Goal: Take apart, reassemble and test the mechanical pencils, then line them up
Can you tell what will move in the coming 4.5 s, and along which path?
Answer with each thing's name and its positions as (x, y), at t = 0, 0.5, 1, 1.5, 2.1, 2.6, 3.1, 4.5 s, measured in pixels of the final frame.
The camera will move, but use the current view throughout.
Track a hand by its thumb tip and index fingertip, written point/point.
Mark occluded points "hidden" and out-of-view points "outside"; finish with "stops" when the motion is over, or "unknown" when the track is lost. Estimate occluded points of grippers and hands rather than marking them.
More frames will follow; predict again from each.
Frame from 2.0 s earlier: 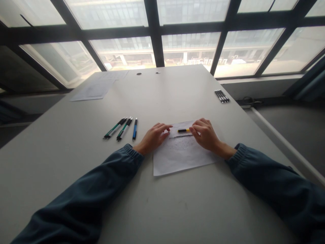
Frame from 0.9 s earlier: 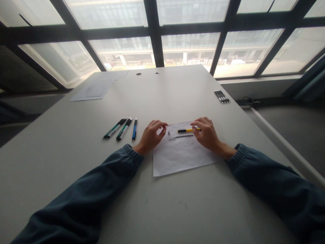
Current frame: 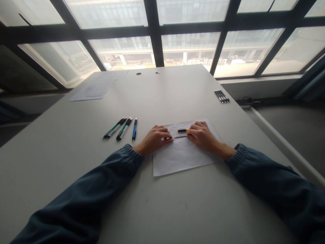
thin dark refill tube: (182, 137) (182, 134) (182, 134) (181, 135) (180, 139) (183, 129) (184, 129) (181, 134)
left hand: (174, 140)/(171, 141) (172, 135)/(170, 136) (172, 135)/(171, 136) (172, 136)/(171, 137) (175, 140)/(173, 140) (166, 127)/(169, 125) (170, 133)/(170, 133) (173, 134)/(174, 133)

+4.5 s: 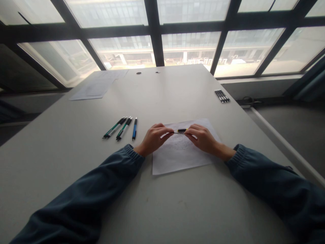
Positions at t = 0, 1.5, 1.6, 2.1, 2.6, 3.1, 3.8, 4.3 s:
yellow pencil with black grip: (184, 130) (184, 130) (189, 130) (193, 123) (194, 122) (190, 126) (188, 130) (185, 131)
thin dark refill tube: (181, 134) (182, 134) (181, 133) (173, 121) (173, 120) (173, 125) (176, 131) hidden
left hand: (173, 134)/(174, 132) (173, 135)/(175, 134) (172, 134)/(174, 134) (164, 124)/(165, 124) (164, 124)/(165, 124) (167, 126)/(167, 126) (173, 134)/(175, 132) (173, 133)/(175, 132)
right hand: (187, 134)/(185, 137) (191, 130)/(188, 128) (190, 131)/(188, 130) (195, 123)/(193, 124) (196, 123)/(194, 123) (192, 127)/(190, 127) (187, 132)/(188, 133) (188, 133)/(185, 133)

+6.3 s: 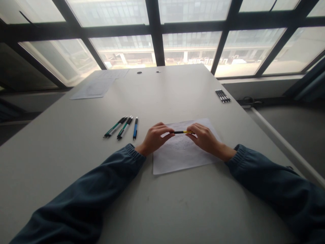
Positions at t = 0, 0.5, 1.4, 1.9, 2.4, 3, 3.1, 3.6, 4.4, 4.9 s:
yellow pencil with black grip: (185, 132) (185, 132) (185, 132) (185, 132) (185, 132) (185, 133) (185, 133) (185, 134) (196, 128) (201, 131)
left hand: (174, 135)/(175, 133) (175, 136)/(175, 131) (174, 133)/(173, 133) (172, 131)/(170, 135) (174, 133)/(171, 133) (173, 132)/(169, 138) (174, 133)/(170, 138) (175, 136)/(175, 134) (170, 130)/(173, 134) (170, 131)/(173, 127)
right hand: (187, 134)/(187, 134) (187, 134)/(187, 135) (187, 134)/(187, 135) (187, 134)/(187, 135) (187, 134)/(187, 135) (186, 135)/(187, 136) (186, 135)/(187, 136) (186, 135)/(187, 136) (200, 116)/(201, 118) (208, 112)/(210, 125)

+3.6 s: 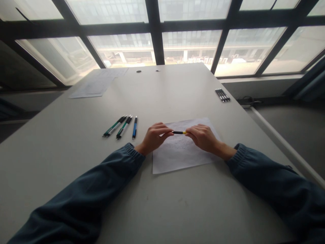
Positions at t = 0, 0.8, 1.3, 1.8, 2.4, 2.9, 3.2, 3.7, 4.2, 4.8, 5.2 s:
yellow pencil with black grip: (185, 133) (196, 127) (201, 130) (205, 122) (208, 124) (203, 127) (202, 128) (203, 127) (200, 125) (186, 125) (184, 124)
left hand: (174, 135)/(174, 133) (169, 129)/(172, 133) (170, 130)/(172, 126) (175, 142)/(176, 130) (176, 144)/(179, 131) (176, 144)/(179, 131) (176, 144)/(179, 130) (177, 144)/(179, 130) (171, 132)/(173, 127) (171, 129)/(169, 128) (169, 127)/(168, 127)
right hand: (186, 134)/(187, 135) (200, 115)/(201, 117) (208, 111)/(210, 125) (211, 110)/(197, 117) (190, 125)/(195, 128) (187, 129)/(193, 132) (187, 130)/(193, 132) (188, 128)/(194, 132) (195, 123)/(195, 124) (202, 114)/(190, 122) (198, 117)/(190, 120)

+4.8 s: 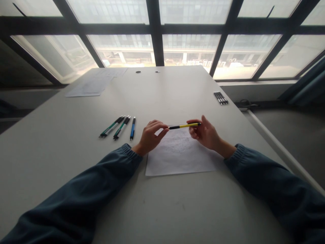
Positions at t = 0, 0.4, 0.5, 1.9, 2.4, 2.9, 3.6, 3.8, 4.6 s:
yellow pencil with black grip: (184, 126) (183, 125) (183, 125) (178, 123) (214, 105) (215, 106) (216, 100) stops
left hand: (169, 130)/(168, 129) (167, 128)/(167, 128) (167, 128)/(166, 127) (163, 124)/(160, 118) (162, 125)/(162, 119) (164, 129)/(167, 127) (165, 132)/(168, 131) stops
right hand: (200, 116)/(188, 123) (197, 119)/(189, 121) (197, 118)/(189, 121) (192, 125)/(189, 127) (221, 111)/(220, 112) (219, 113)/(220, 114) (219, 106)/(218, 107) (219, 105)/(219, 106) (220, 104)/(220, 105)

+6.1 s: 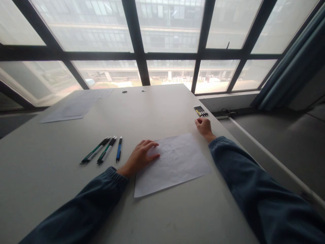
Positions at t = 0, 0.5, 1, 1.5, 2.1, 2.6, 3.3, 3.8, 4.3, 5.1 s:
white pencil with black grip: (108, 150) (108, 150) (108, 150) (108, 150) (108, 150) (109, 150) (108, 153) (145, 153) (162, 144) (165, 139)
left hand: (159, 154)/(158, 147) (158, 154)/(157, 149) (156, 152)/(158, 150) (129, 130)/(131, 129) (117, 142)/(114, 144) (116, 143)/(112, 144) (116, 143)/(111, 145) (147, 142)/(144, 145) (155, 147)/(153, 147) (153, 144)/(152, 141)
right hand: (196, 121)/(195, 123) (181, 142)/(180, 144) (180, 143)/(180, 145) (179, 143)/(181, 146) (179, 142)/(182, 146) (179, 142)/(181, 146) (179, 142)/(181, 146) (179, 142)/(182, 146) (177, 143)/(175, 142) (179, 137)/(180, 136)

